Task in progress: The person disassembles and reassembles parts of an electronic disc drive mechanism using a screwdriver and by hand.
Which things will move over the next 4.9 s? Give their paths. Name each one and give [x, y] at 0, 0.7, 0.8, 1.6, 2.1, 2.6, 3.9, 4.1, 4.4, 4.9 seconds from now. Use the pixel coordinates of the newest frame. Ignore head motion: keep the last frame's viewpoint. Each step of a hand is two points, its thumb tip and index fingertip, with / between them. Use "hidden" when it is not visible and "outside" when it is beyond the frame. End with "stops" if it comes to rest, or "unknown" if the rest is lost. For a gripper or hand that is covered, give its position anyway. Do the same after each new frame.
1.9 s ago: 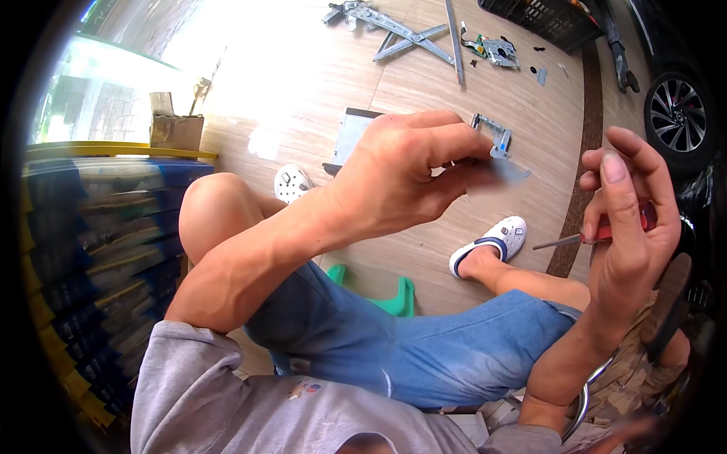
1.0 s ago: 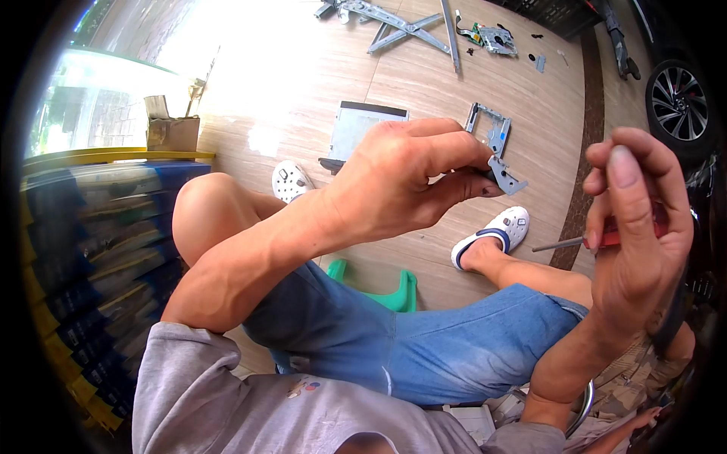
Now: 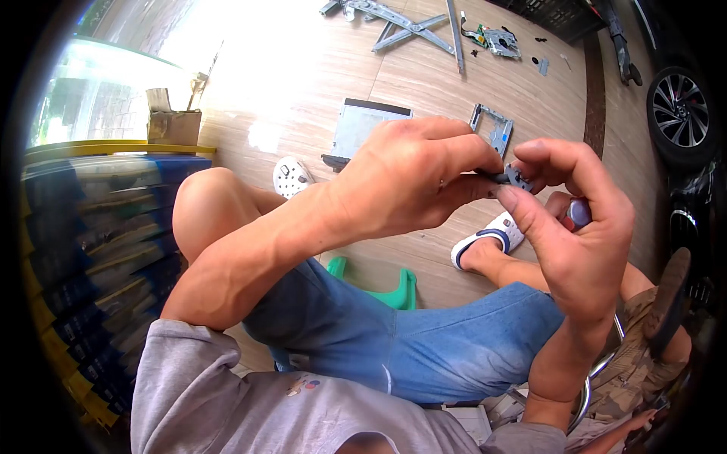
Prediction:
metal bracket with rubber roller: [507, 178] [504, 164] [504, 163] [504, 168] [504, 168] [499, 164] stops
left hand: [477, 189]/[492, 166] [488, 178]/[479, 158] [488, 178]/[478, 159] [488, 174]/[482, 157] [485, 172]/[487, 156] [483, 179]/[473, 157] [484, 179]/[478, 155] [488, 180]/[482, 151] [492, 175]/[488, 150] [484, 178]/[476, 155]
right hand: [510, 196]/[524, 148] [554, 149]/[567, 127] [553, 148]/[566, 126] [556, 147]/[565, 125] [555, 148]/[566, 125] [549, 148]/[561, 125] [544, 147]/[556, 124] stops

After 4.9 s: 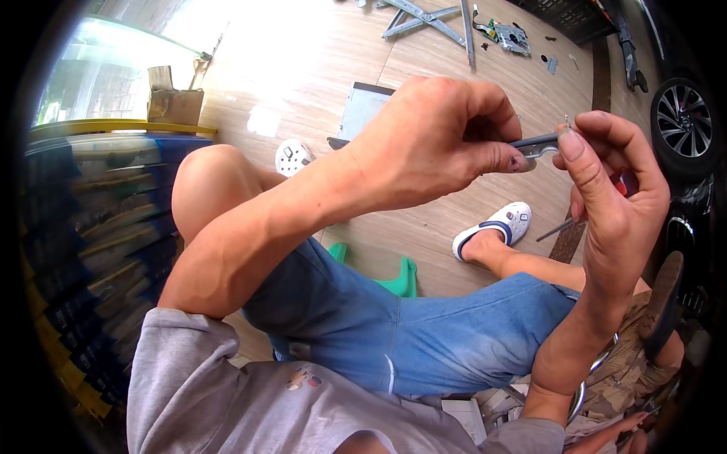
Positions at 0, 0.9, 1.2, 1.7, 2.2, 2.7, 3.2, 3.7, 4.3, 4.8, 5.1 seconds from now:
red-handled screwdriver: [584, 212] [579, 213] [579, 212] [579, 215] [575, 214] [571, 212] [571, 211] [566, 208] [566, 197] [567, 194] [587, 195]
metal bracket with rubber roller: [524, 149] [521, 148] [521, 147] [525, 140] [534, 135] [535, 133] [541, 132] [543, 131] [536, 125] [529, 131] [524, 133]
left hand: [512, 163]/[503, 141] [512, 165]/[499, 141] [513, 161]/[504, 141] [516, 158]/[508, 136] [520, 151]/[512, 128] [520, 148]/[515, 127] [519, 142]/[513, 127] [508, 141]/[501, 128] [510, 133]/[501, 124] [533, 147]/[523, 132] [530, 154]/[526, 144]
right hand: [571, 134]/[580, 115] [571, 135]/[577, 115] [570, 138]/[579, 112] [563, 149]/[577, 106] [558, 151]/[574, 105] [560, 144]/[578, 102] [567, 142]/[584, 94] [571, 137]/[583, 97] [568, 129]/[581, 93] [561, 131]/[577, 100] [565, 144]/[592, 99]

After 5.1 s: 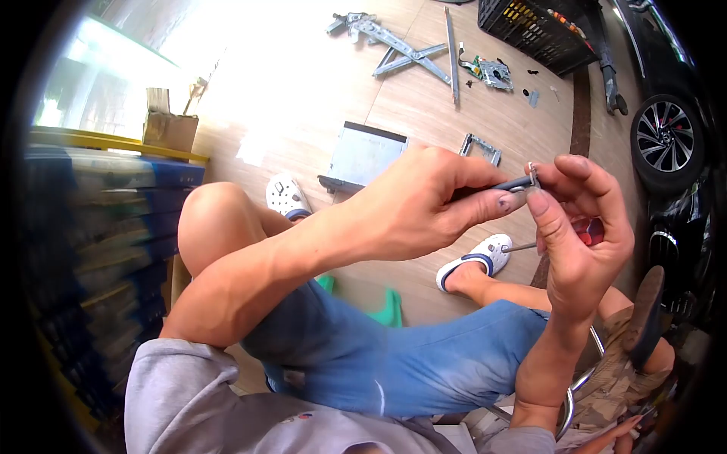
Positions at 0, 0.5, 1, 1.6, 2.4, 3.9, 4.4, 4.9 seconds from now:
red-handled screwdriver: [552, 239] [590, 245] [601, 238] [592, 234] [597, 235] [545, 245] [526, 233] [516, 235]
metal bracket with rubber roller: [500, 190] [536, 202] [523, 230] [510, 222] [512, 223] [474, 232] [486, 217] [484, 215]
left hand: [504, 207]/[502, 195] [523, 213]/[517, 216] [524, 200]/[521, 226] [516, 229]/[512, 226] [527, 205]/[515, 223] [515, 170]/[516, 211] [510, 163]/[510, 208] [502, 153]/[500, 206]
right hand: [534, 198]/[560, 157] [546, 209]/[571, 166] [560, 206]/[574, 169] [547, 203]/[561, 165] [553, 200]/[565, 164] [534, 178]/[530, 160] [515, 169]/[511, 153] [506, 163]/[504, 152]

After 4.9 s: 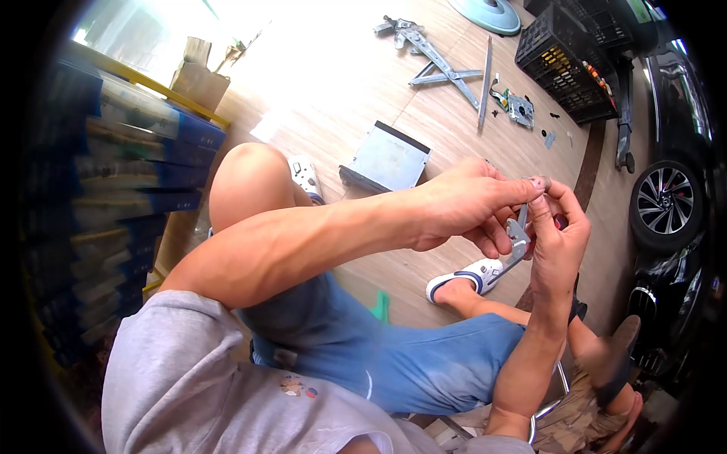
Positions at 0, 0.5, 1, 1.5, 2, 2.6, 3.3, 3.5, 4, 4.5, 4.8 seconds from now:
red-handled screwdriver: [530, 252] [530, 252] [557, 264] [592, 278] [525, 231] [518, 179] [508, 134] [525, 136] [627, 168] [592, 263] [572, 264]
metal bracket with rubber roller: [519, 227] [516, 233] [510, 233] [567, 225] [489, 204] [448, 199] [448, 199] [448, 199] [448, 199] [448, 199] hidden
perforated disc drive plate with wired circuit board: [519, 109] [519, 109] [519, 109] [519, 109] [519, 109] [519, 109] [521, 109] [540, 105] [640, 81] [621, 152] [575, 170]
left hand: [539, 182]/[526, 224] [540, 190]/[524, 226] [543, 226]/[525, 244] [467, 261]/[495, 221] [475, 268]/[507, 246] [495, 192]/[495, 171] [482, 167]/[484, 150] [484, 186]/[495, 160] [486, 183]/[499, 138] [550, 118]/[547, 131] [529, 135]/[528, 167]
right hand: [535, 192]/[533, 183] [537, 195]/[534, 185] [563, 204]/[563, 193] [616, 210]/[617, 200] [504, 193]/[504, 188] [500, 140]/[500, 142] [523, 115]/[521, 117] [541, 112]/[542, 115] [651, 107]/[649, 106] [643, 197]/[634, 191] [597, 203]/[589, 205]

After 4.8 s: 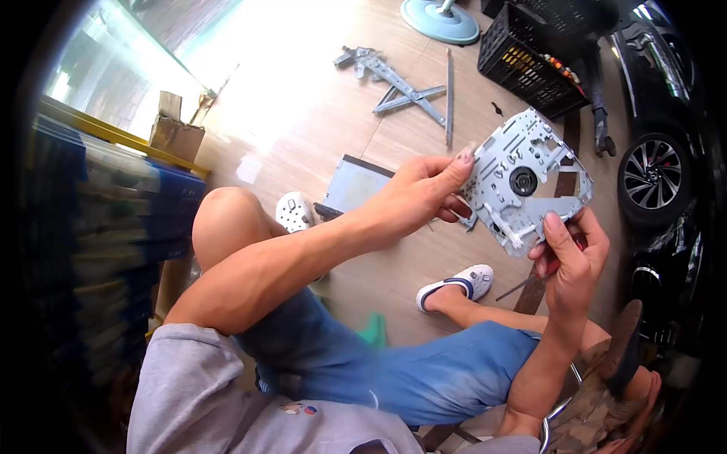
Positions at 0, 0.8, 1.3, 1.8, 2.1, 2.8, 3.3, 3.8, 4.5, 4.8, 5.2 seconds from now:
red-handled screwdriver: [534, 278] [505, 266] [506, 265] [505, 264] [501, 264] [544, 227] hidden hidden hidden [566, 238] [593, 239]
perforated disc drive plate with wired circuit board: [524, 182] [466, 191] [463, 193] [460, 194] [457, 193] [472, 201] [477, 206] [474, 202] [467, 198] [447, 212] [460, 243]
left hand: [468, 155]/[478, 185] [442, 139]/[454, 170] [437, 139]/[448, 170] [437, 138]/[450, 167] [435, 139]/[446, 169] [463, 209]/[476, 185] [460, 223]/[483, 192] [449, 215]/[480, 197] [465, 205]/[475, 178] [456, 188]/[459, 191] [474, 218]/[476, 220]
right hand: [552, 211]/[546, 214] [506, 212]/[503, 213] [501, 213]/[499, 214] [499, 210]/[499, 213] [498, 211]/[497, 213] [511, 218]/[514, 215] [523, 215]/[523, 198] [518, 212]/[534, 192] [507, 213]/[510, 202] [593, 186]/[594, 174] [701, 280]/[685, 238]

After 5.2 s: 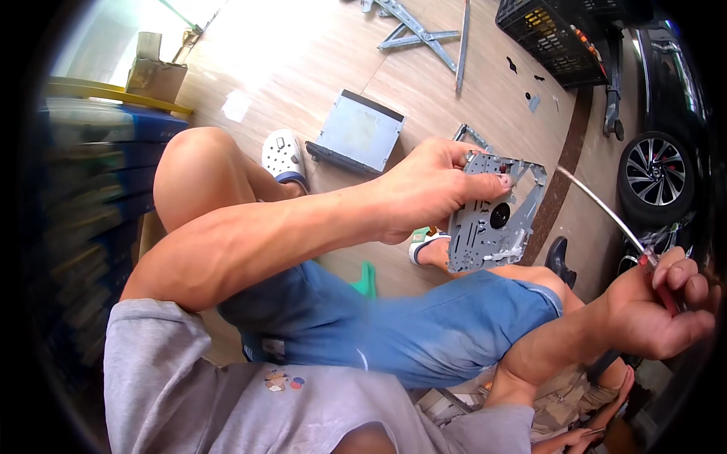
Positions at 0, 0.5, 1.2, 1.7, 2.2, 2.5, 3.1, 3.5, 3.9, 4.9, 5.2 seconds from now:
red-handled screwdriver: [630, 236] [609, 251] [607, 261] [602, 253] [598, 246] [604, 243] [603, 248] [601, 249] [593, 244] [591, 212] [588, 222]
perforated disc drive plate with wired circuit board: [498, 213] [505, 234] [508, 227] [507, 225] [503, 225] [503, 227] [501, 223] [500, 221] [497, 218] [481, 197] [486, 195]
left hand: [510, 182]/[507, 184] [522, 205]/[519, 209] [520, 196]/[521, 199] [520, 196]/[523, 197] [522, 202]/[524, 199] [520, 202]/[519, 199] unknown

